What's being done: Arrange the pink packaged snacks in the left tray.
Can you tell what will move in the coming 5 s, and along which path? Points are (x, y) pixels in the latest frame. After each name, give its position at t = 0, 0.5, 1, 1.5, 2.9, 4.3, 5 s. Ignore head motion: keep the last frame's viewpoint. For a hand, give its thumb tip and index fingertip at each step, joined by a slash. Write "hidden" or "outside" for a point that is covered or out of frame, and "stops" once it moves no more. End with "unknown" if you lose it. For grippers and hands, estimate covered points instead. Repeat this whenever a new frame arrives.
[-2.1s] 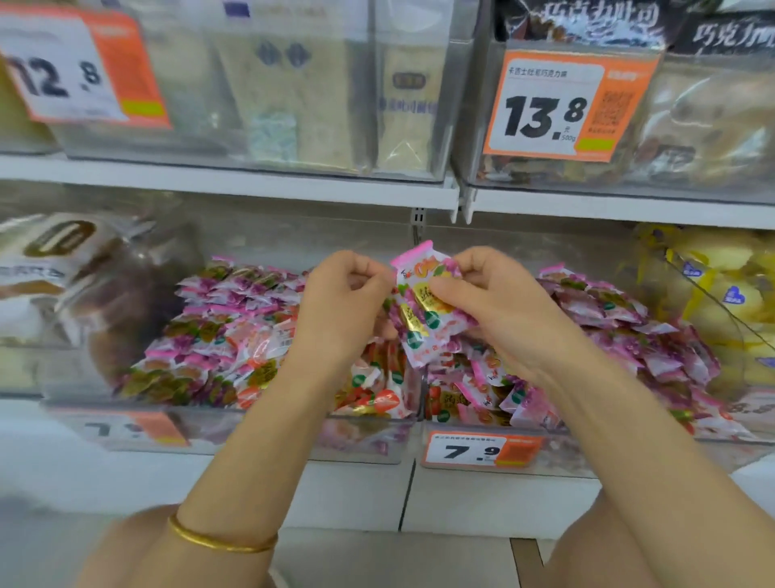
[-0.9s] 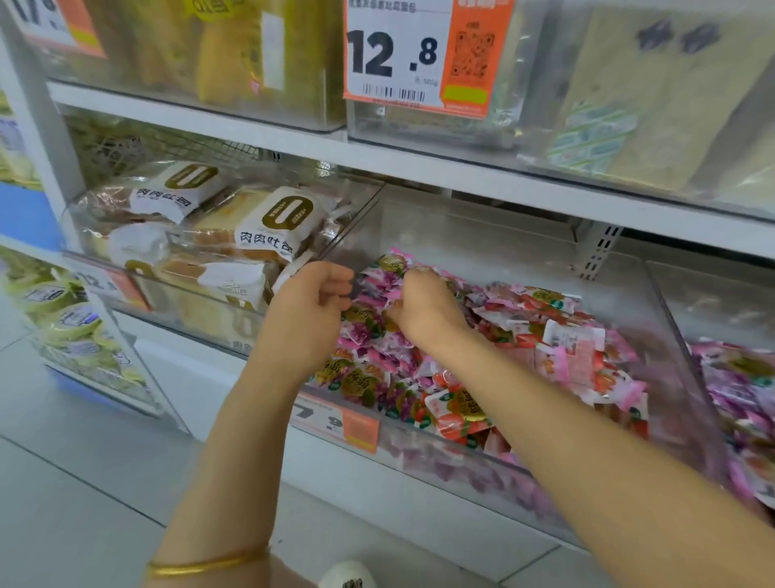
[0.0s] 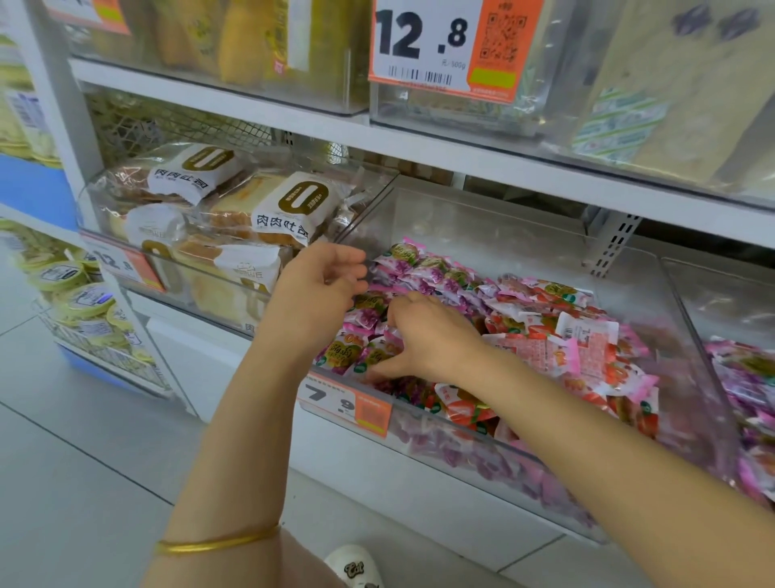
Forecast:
pair of purple grape jelly pouches: hidden hidden outside outside outside (385, 280) hidden
left hand: (342, 275)/(362, 252) (376, 268)/(391, 250) outside outside (745, 353)/(754, 363) (355, 283)/(357, 248) (543, 293)/(548, 258)
right hand: (358, 377)/(390, 329) (391, 319)/(396, 278) outside outside outside/(768, 326) (382, 284)/(390, 263) (710, 342)/(674, 329)

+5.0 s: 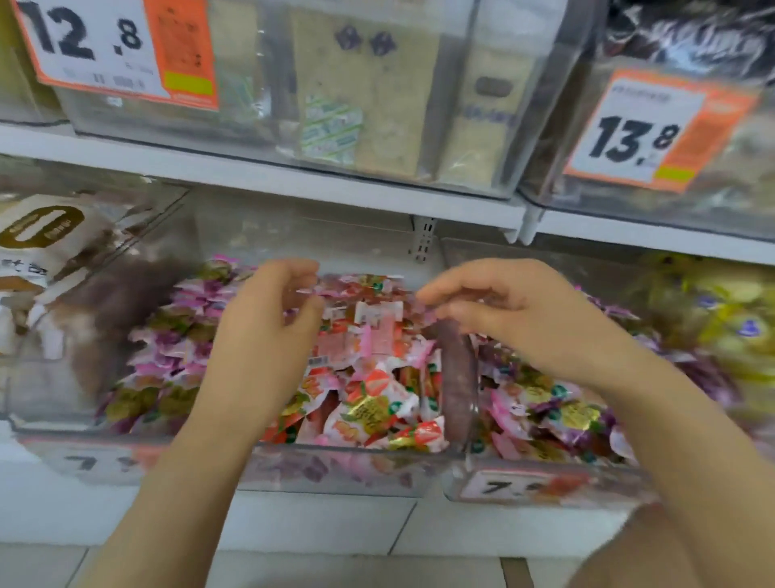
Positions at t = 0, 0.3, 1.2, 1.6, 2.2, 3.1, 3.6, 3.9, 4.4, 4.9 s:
bunch of purple grape jelly pouches: (535, 397) (535, 397) (514, 402) (542, 348) (551, 340) (569, 313) (558, 320) (549, 313) (489, 300) (510, 404)
red strawberry jelly pouch: hidden hidden hidden hidden (515, 339) (530, 307) (530, 327) (511, 338) (472, 332) hidden
left hand: (317, 291)/(320, 256) (494, 310)/(505, 280) (498, 313)/(526, 292) (517, 314)/(535, 293) (524, 343)/(529, 292) (523, 310)/(529, 289) (541, 339)/(554, 295) (470, 311)/(485, 270) (472, 313)/(494, 279) (475, 313)/(495, 282)
right hand: (441, 306)/(410, 301) (543, 369)/(533, 346) (516, 413)/(477, 377) (534, 351)/(532, 312) (551, 329)/(545, 297) (573, 312)/(568, 308) (541, 303)/(532, 301) (524, 314)/(547, 302) (474, 310)/(494, 296) (503, 427)/(479, 371)

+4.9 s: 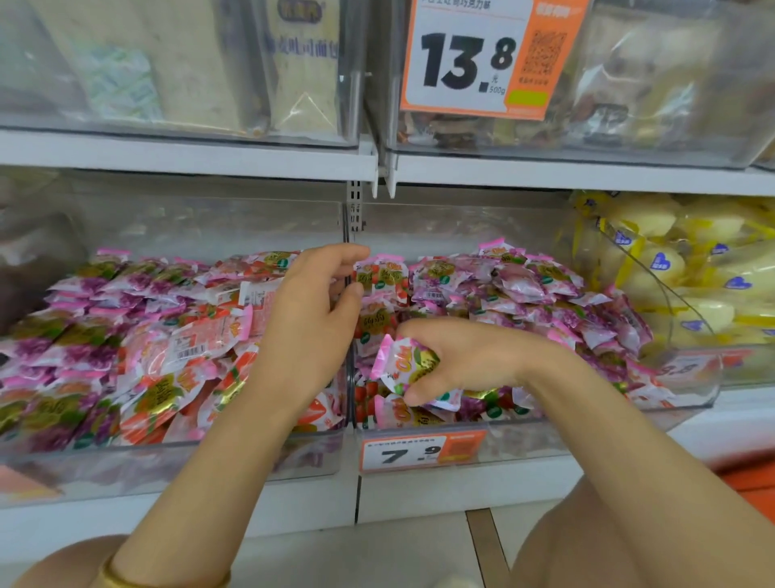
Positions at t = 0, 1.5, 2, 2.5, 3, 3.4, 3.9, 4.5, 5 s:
bunch of purple grape jelly pouches: (412, 369) (389, 240) (382, 252) (358, 257) (211, 279) outside outside outside outside
purple grape jelly pouch: hidden hidden hidden (439, 260) (289, 279) (104, 304) (142, 240) (89, 241) hidden
left hand: (353, 279)/(371, 244) (401, 256)/(391, 252) (394, 265)/(390, 252) (373, 263)/(364, 260) (246, 292)/(248, 269) (43, 332)/(43, 313) outside (1, 328)/(2, 322) outside
right hand: (399, 394)/(383, 338) (440, 261)/(436, 259) (408, 352)/(415, 294) (453, 253)/(446, 231) (284, 272)/(252, 240) (85, 311)/(102, 272) (123, 246)/(149, 232) (72, 245)/(97, 230) outside

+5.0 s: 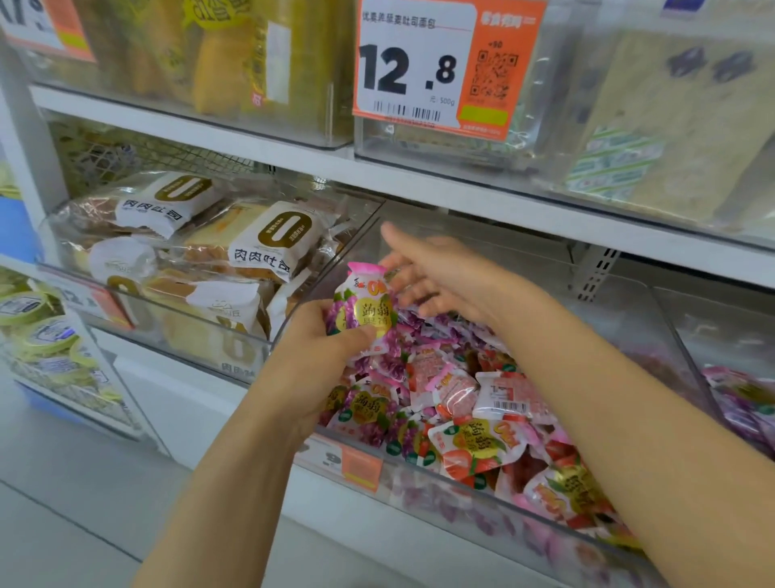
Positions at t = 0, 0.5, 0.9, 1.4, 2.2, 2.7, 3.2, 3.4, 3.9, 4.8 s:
bunch of purple grape jelly pouches: (366, 309) (353, 368) (373, 398) (379, 411) hidden hidden hidden hidden hidden hidden
bunch of red strawberry jelly pouches: hidden hidden hidden hidden (472, 372) (393, 326) (396, 327) (402, 329) (428, 319) (413, 329)
red strawberry jelly pouch: hidden hidden hidden hidden hidden hidden (482, 354) (509, 345) (475, 350) hidden
left hand: (378, 328)/(364, 309) (335, 319)/(328, 272) (337, 318)/(333, 278) (364, 316)/(365, 283) (469, 357)/(470, 364) (390, 340)/(396, 328) (394, 331)/(404, 314) (404, 337)/(414, 316) (464, 333)/(452, 322) (421, 330)/(422, 319)
right hand: (375, 233)/(377, 269) (335, 361)/(351, 351) (349, 398)/(374, 365) (399, 373)/(388, 357) (448, 399)/(443, 345) (443, 427)/(454, 378) (467, 353)/(502, 351) (487, 337)/(528, 347) (463, 299)/(447, 338) (457, 317)/(468, 317)

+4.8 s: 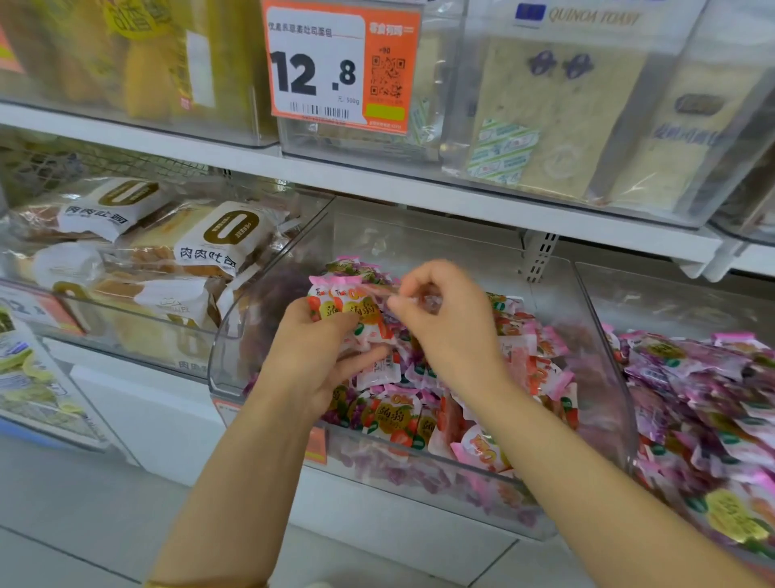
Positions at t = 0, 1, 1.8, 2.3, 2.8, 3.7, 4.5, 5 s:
bunch of red strawberry jelly pouches: (351, 310) (302, 287) (313, 289) (323, 285) (315, 287) (329, 279) (567, 304) (569, 305)
red strawberry jelly pouch: hidden (400, 299) hidden hidden hidden (410, 349) (667, 383) hidden
red strawberry jelly pouch: (390, 413) (390, 413) (374, 409) (379, 407) (388, 411) (456, 297) (704, 337) (634, 288)
left hand: (360, 311)/(358, 301) (323, 293)/(301, 275) (333, 294)/(313, 275) (344, 294)/(324, 275) (338, 294)/(317, 278) (349, 288)/(329, 266) (587, 317)/(563, 294) (588, 315)/(567, 292)
right hand: (389, 297)/(397, 295) (408, 281)/(416, 303) (391, 426)/(384, 379) (395, 425)/(383, 380) (396, 436)/(372, 382) (425, 340)/(427, 304) (685, 357)/(676, 342) (625, 300)/(618, 299)

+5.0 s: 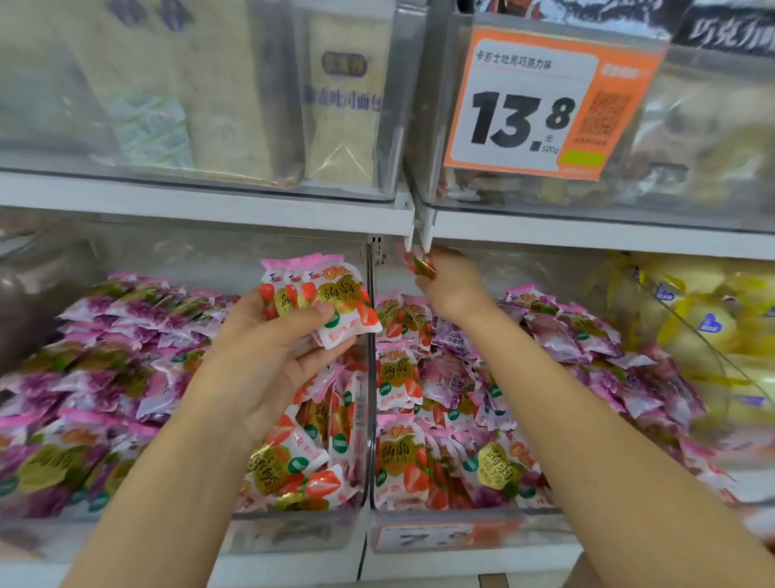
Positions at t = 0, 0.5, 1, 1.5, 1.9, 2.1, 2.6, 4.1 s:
bunch of red strawberry jelly pouches: (320, 297) (317, 304) (332, 304) (391, 299) (499, 300) (529, 292) (530, 297) (472, 346)
red strawberry jelly pouch: (419, 262) (401, 355) (399, 374) stops
purple grape jelly pouch: (444, 376) (444, 376) (444, 376) (444, 376) (444, 376) hidden hidden (403, 301)
left hand: (336, 306)/(320, 283) (334, 313)/(316, 287) (347, 315)/(336, 289) (397, 307)/(377, 275) (447, 320)/(450, 291) (439, 387)/(456, 376) (425, 392)/(438, 385) (355, 290)/(379, 315)
right hand: (420, 274)/(417, 274) (388, 351)/(402, 337) (386, 359)/(420, 362) (381, 300)/(373, 291) (481, 288)/(488, 303) (515, 276)/(533, 298) (518, 282)/(531, 302) (467, 335)/(500, 336)

